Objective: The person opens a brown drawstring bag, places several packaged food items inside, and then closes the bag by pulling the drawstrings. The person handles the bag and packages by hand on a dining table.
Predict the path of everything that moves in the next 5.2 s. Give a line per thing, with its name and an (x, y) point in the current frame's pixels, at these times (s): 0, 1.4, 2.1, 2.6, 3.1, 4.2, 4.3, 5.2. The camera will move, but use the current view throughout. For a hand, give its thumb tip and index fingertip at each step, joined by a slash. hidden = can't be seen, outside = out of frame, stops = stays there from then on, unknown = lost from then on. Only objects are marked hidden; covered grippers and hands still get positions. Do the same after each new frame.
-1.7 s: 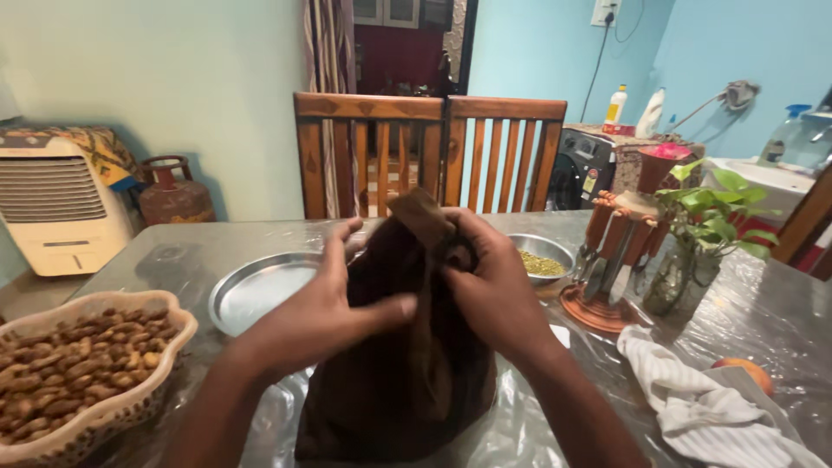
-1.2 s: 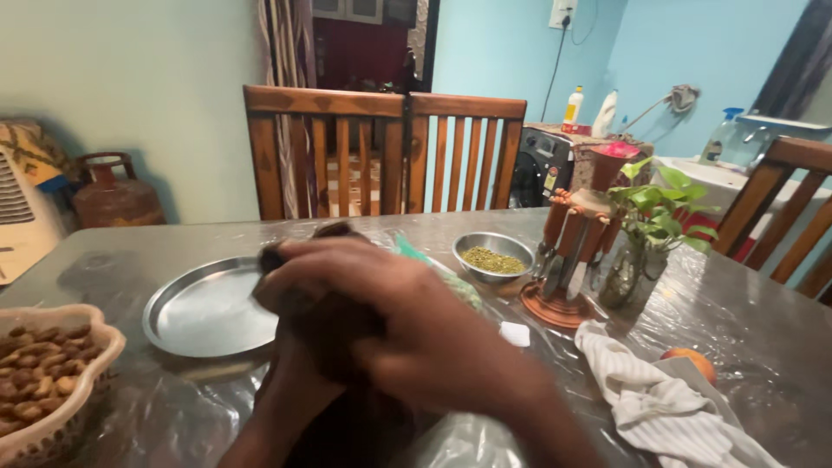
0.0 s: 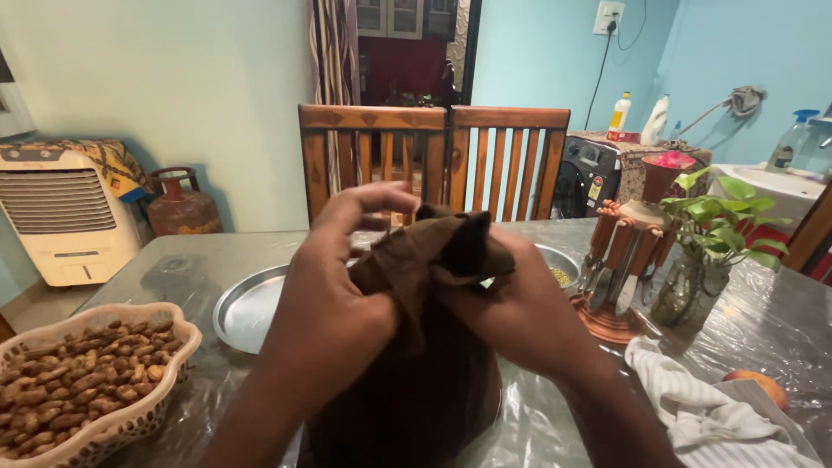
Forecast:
brown cloth bag: (410, 358) (422, 358) (429, 344) (421, 362) (430, 362) (418, 355) (423, 359) (455, 349)
left hand: (427, 283)/(414, 209) (471, 313)/(471, 290) (480, 255)/(410, 182) (414, 295)/(457, 282) (406, 318)/(418, 293) (409, 254)/(458, 214) (423, 274)/(480, 230) (463, 417)/(413, 276)
right hand: (437, 290)/(427, 264) (674, 325)/(679, 336) (635, 325)/(653, 330) (611, 356)/(634, 353) (590, 347)/(630, 342) (521, 260)/(533, 281) (510, 290)/(519, 284) (679, 139)/(647, 111)

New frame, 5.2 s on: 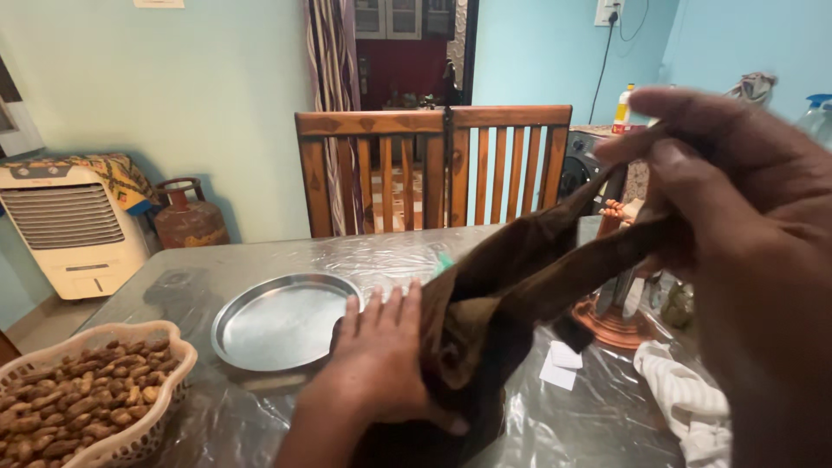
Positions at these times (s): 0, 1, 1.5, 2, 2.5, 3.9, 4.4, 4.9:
brown cloth bag: (449, 364) (401, 371) (415, 365) (417, 359) (418, 360) (426, 353) (416, 357) (422, 362)
left hand: (461, 431)/(408, 284) (463, 300)/(460, 277) (458, 286)/(418, 264) (427, 281)/(435, 278) (430, 294)/(425, 261) (428, 283)/(387, 226) (442, 301)/(424, 272) (424, 308)/(421, 294)
right hand: (675, 143)/(639, 114) (504, 382)/(425, 334) (760, 395)/(742, 351) (631, 306)/(622, 304) (451, 293)/(446, 290) (535, 218)/(537, 233) (645, 203)/(641, 184) (732, 182)/(706, 191)

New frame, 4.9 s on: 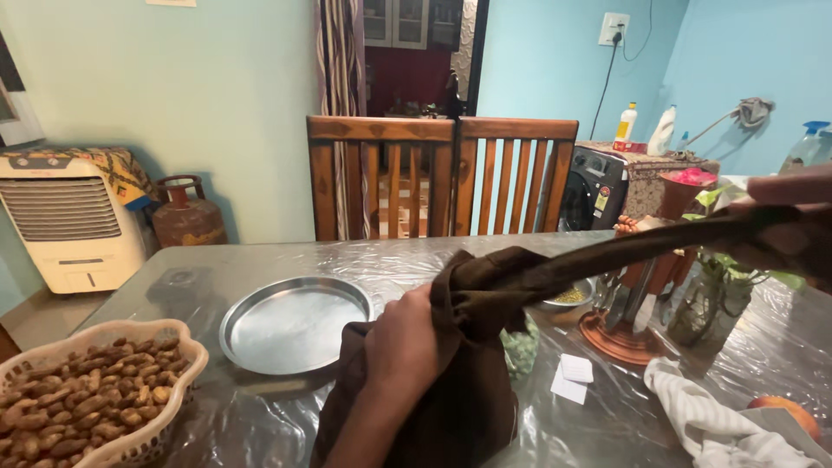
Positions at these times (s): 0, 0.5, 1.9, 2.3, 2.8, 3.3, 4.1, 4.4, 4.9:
brown cloth bag: (439, 371) (444, 361) (444, 343) (454, 344) (438, 339) (450, 353) (434, 348) (434, 352) (395, 358)
left hand: (446, 316)/(442, 302) (464, 296)/(454, 298) (447, 301)/(431, 288) (442, 299)/(414, 286) (428, 296)/(409, 296) (468, 337)/(474, 320) (434, 292)/(436, 274) (412, 310)/(391, 316) (409, 285)/(386, 316)
right hand: (757, 202)/(729, 209) (766, 228)/(749, 207) (451, 290)/(435, 299) (453, 292)/(440, 277) (461, 303)/(460, 244) (541, 253)/(537, 250) (455, 295)/(416, 309) (445, 335)/(427, 311) (393, 387)/(399, 362)

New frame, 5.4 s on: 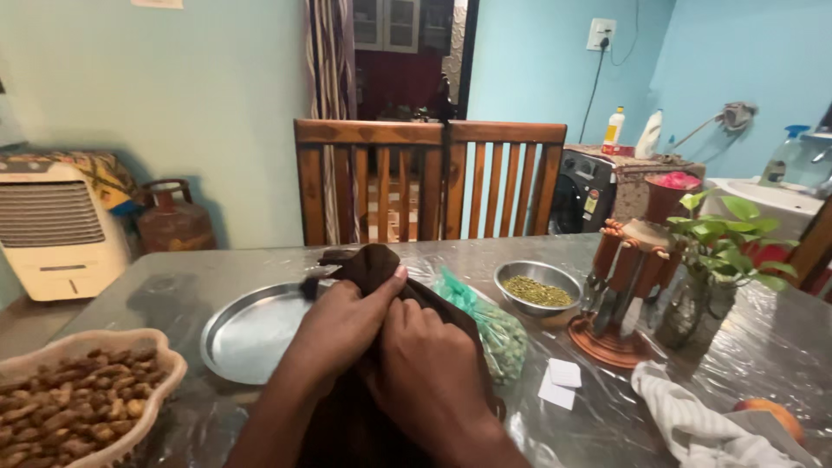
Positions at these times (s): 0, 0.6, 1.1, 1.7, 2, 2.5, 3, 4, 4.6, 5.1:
brown cloth bag: (367, 371) (373, 368) (362, 368) (385, 369) (394, 364) (395, 367) (391, 373) (399, 367) (383, 382) (408, 368)
left hand: (401, 272)/(382, 324) (385, 277)/(393, 314) (379, 271)/(401, 301) (384, 273)/(396, 291) (406, 278)/(412, 284) (415, 295)/(419, 282) (397, 293)/(401, 298) (401, 292)/(385, 275) (388, 284)/(378, 282) (409, 298)/(390, 277)
right hand: (359, 357)/(395, 321) (396, 334)/(400, 328) (375, 337)/(396, 328) (410, 315)/(408, 309) (432, 314)/(434, 302) (430, 322)/(398, 278) (400, 318)/(396, 279) (425, 295)/(447, 276) (376, 366)/(367, 340) (443, 279)/(425, 274)

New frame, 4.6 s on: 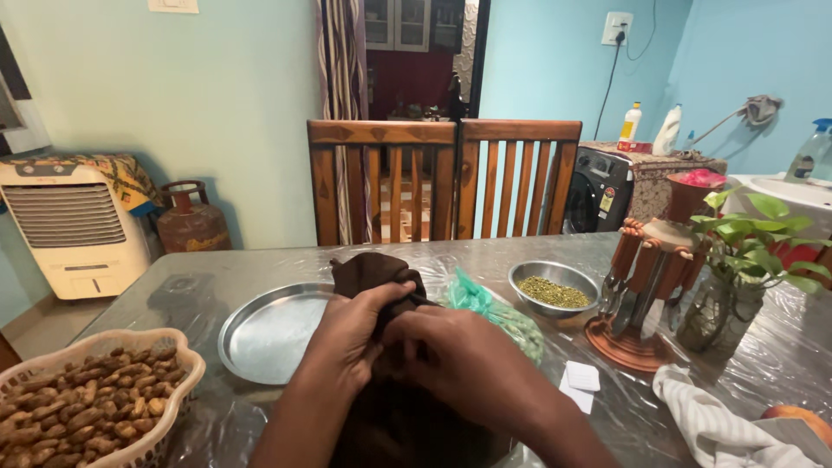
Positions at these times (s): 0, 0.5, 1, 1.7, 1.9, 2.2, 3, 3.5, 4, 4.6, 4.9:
brown cloth bag: (406, 383) (431, 370) (433, 368) (427, 373) (425, 373) (415, 375) (416, 374) (429, 375) (445, 371) (412, 373) (406, 372)
left hand: (409, 285)/(399, 283) (432, 299)/(411, 277) (443, 305)/(431, 286) (426, 303)/(399, 305) (418, 313)/(417, 306) (426, 327)/(470, 308) (418, 307)/(424, 319) (417, 310)/(408, 314) (433, 343)/(422, 294) (424, 322)/(413, 311) (395, 314)/(401, 307)
right hand: (400, 368)/(390, 341) (466, 279)/(448, 275) (463, 287)/(467, 282) (431, 326)/(415, 294) (428, 318)/(416, 282) (416, 324)/(476, 243) (428, 312)/(472, 244) (436, 309)/(477, 254) (447, 306)/(462, 272) (431, 300)/(440, 273) (420, 304)/(423, 273)

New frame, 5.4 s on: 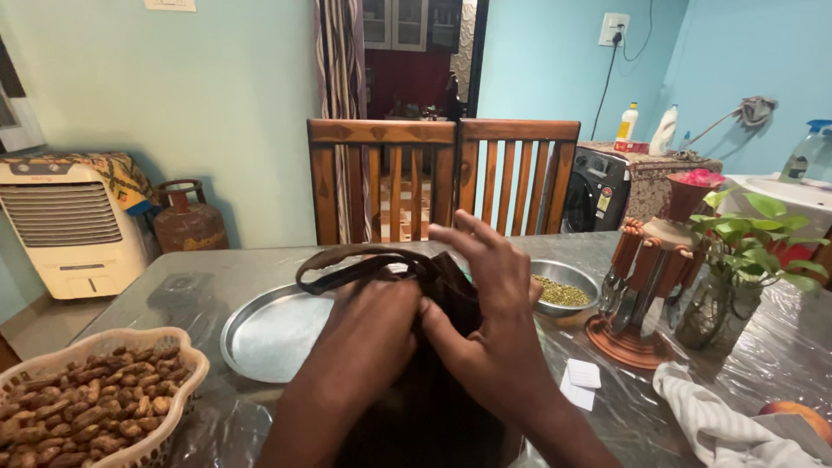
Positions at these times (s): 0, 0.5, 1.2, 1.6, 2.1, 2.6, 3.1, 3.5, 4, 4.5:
brown cloth bag: (419, 377) (435, 372) (435, 374) (407, 382) (379, 390) (422, 386) (423, 389) (421, 385) (432, 391) (447, 390)
left hand: (409, 314)/(411, 308) (417, 306)/(429, 290) (425, 272)/(433, 257) (404, 261)/(415, 229) (405, 257)/(414, 234) (407, 258)/(416, 244) (414, 268)/(421, 248) (443, 304)/(421, 276) (449, 330)/(444, 285) (456, 321)/(446, 290)
right hand: (422, 310)/(437, 240) (470, 286)/(474, 277) (473, 276)/(465, 234) (418, 308)/(435, 307) (393, 342)/(378, 310) (470, 370)/(442, 269) (408, 350)/(439, 278) (411, 350)/(432, 275) (440, 296)/(442, 283) (449, 288)/(454, 274)

